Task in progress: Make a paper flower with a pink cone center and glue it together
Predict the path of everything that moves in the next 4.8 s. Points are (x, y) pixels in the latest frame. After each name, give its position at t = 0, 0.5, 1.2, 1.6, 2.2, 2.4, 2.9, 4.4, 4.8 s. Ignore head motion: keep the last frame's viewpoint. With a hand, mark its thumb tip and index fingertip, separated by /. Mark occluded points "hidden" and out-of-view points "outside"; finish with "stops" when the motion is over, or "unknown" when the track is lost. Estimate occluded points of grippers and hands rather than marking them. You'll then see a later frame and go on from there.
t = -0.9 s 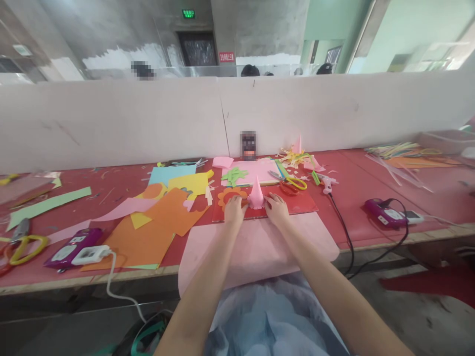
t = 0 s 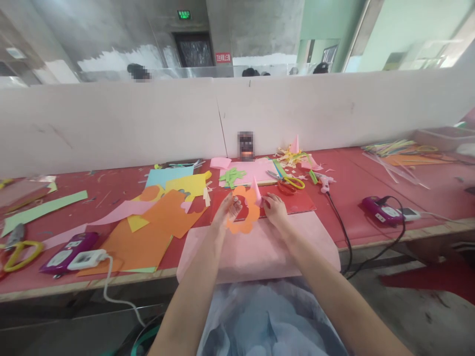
orange paper flower ring: (243, 210) (251, 199) (265, 185) (262, 186) (259, 191) (258, 194) (256, 202) stops
left hand: (232, 194)/(234, 196) (234, 192)/(235, 194) (239, 193)/(243, 186) (239, 194)/(243, 192) (240, 194)/(242, 186) (241, 194)/(243, 186) (241, 199)/(242, 195) (251, 207)/(246, 195) (250, 206)/(245, 195)
right hand: (266, 202)/(262, 197) (272, 192)/(262, 204) (274, 189)/(267, 189) (271, 190)/(264, 195) (276, 189)/(272, 202) (277, 190)/(276, 202) (270, 198)/(273, 201) (270, 200)/(266, 197) (272, 200)/(266, 197)

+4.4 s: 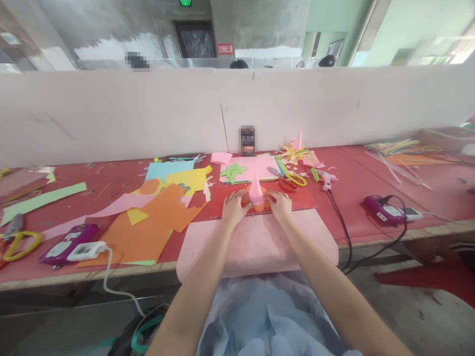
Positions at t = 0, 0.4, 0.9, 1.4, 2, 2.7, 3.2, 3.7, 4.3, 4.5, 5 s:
pink hot glue gun: (327, 179) (327, 179) (327, 179) (327, 179) (327, 179) (327, 179) (326, 179) (317, 174) (313, 166) (313, 163) (289, 181)
left hand: (251, 203)/(246, 191) (250, 202)/(245, 191) (243, 191)/(243, 184) (259, 177)/(260, 177) (257, 176)/(255, 177) (235, 191)/(238, 187) (237, 193)/(239, 189) (236, 193)/(239, 190) (237, 193)/(239, 190) (236, 193)/(239, 190) (244, 197)/(246, 196)
right hand: (270, 196)/(266, 193) (272, 197)/(266, 193) (275, 195)/(269, 189) (280, 191)/(277, 186) (279, 191)/(277, 187) (280, 191)/(276, 186) (329, 180)/(341, 182) (320, 177)/(325, 175) (316, 175)/(313, 166) (316, 173)/(316, 166) (285, 188)/(291, 186)

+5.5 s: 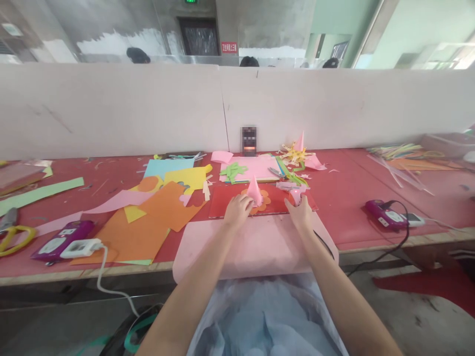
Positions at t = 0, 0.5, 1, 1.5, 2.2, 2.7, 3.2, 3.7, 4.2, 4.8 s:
left hand: (254, 203)/(254, 204) (248, 201)/(246, 200) (254, 212)/(253, 209) (255, 208)/(254, 209) (257, 209)/(255, 208) (251, 203)/(251, 203) (256, 179)/(256, 175) (260, 179)/(260, 178) (244, 187)/(247, 179) (260, 178)/(263, 175)

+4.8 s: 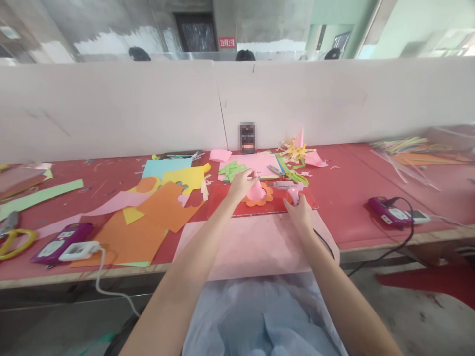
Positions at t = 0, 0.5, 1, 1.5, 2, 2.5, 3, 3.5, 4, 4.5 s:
orange paper flower ring: (257, 195) (247, 205) (247, 206) (248, 206) (250, 205) stops
pink paper cone: (256, 188) (246, 198) (246, 198) (246, 197) (249, 197) stops
left hand: (259, 177)/(261, 173) (248, 183)/(249, 183) (235, 190)/(240, 182) (240, 207)/(236, 196) (239, 211)/(241, 208) (246, 216)/(245, 209) (246, 217)/(246, 217) (245, 215)/(245, 216) (244, 213)/(245, 215) (247, 218)/(247, 214)

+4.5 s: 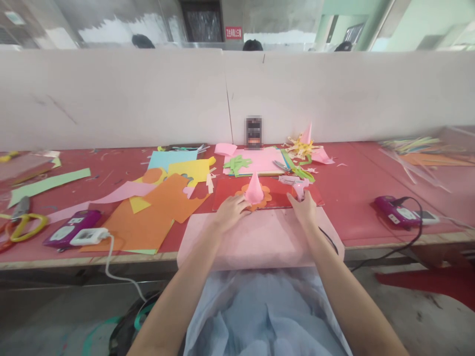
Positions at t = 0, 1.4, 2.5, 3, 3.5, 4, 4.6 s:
pink hot glue gun: (297, 184) (286, 201) (283, 201) (288, 200) (295, 199) (304, 198) (304, 198)
left hand: (251, 212)/(251, 208) (250, 205)/(252, 204) (250, 205)/(252, 204) (250, 206)/(253, 205) (255, 209)/(257, 206) (257, 210)/(260, 206) (259, 212)/(263, 205)
right hand: (289, 195)/(298, 193) (287, 213)/(291, 201) (286, 214)/(290, 201) (290, 214)/(293, 201) (294, 212)/(301, 201) (300, 210)/(312, 201) (300, 211)/(311, 202)

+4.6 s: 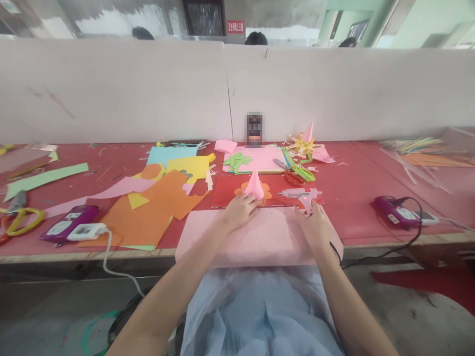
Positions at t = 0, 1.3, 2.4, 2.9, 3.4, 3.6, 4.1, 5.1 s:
pink hot glue gun: (304, 197) (304, 197) hidden (306, 196) (306, 196) (306, 196) (304, 196) (285, 199)
left hand: (258, 210)/(262, 203) (249, 205)/(256, 204) (256, 170)/(256, 167) (253, 172)/(256, 168) (254, 200)/(255, 199) (257, 210)/(257, 205) (255, 208)/(257, 206) (252, 202)/(255, 201)

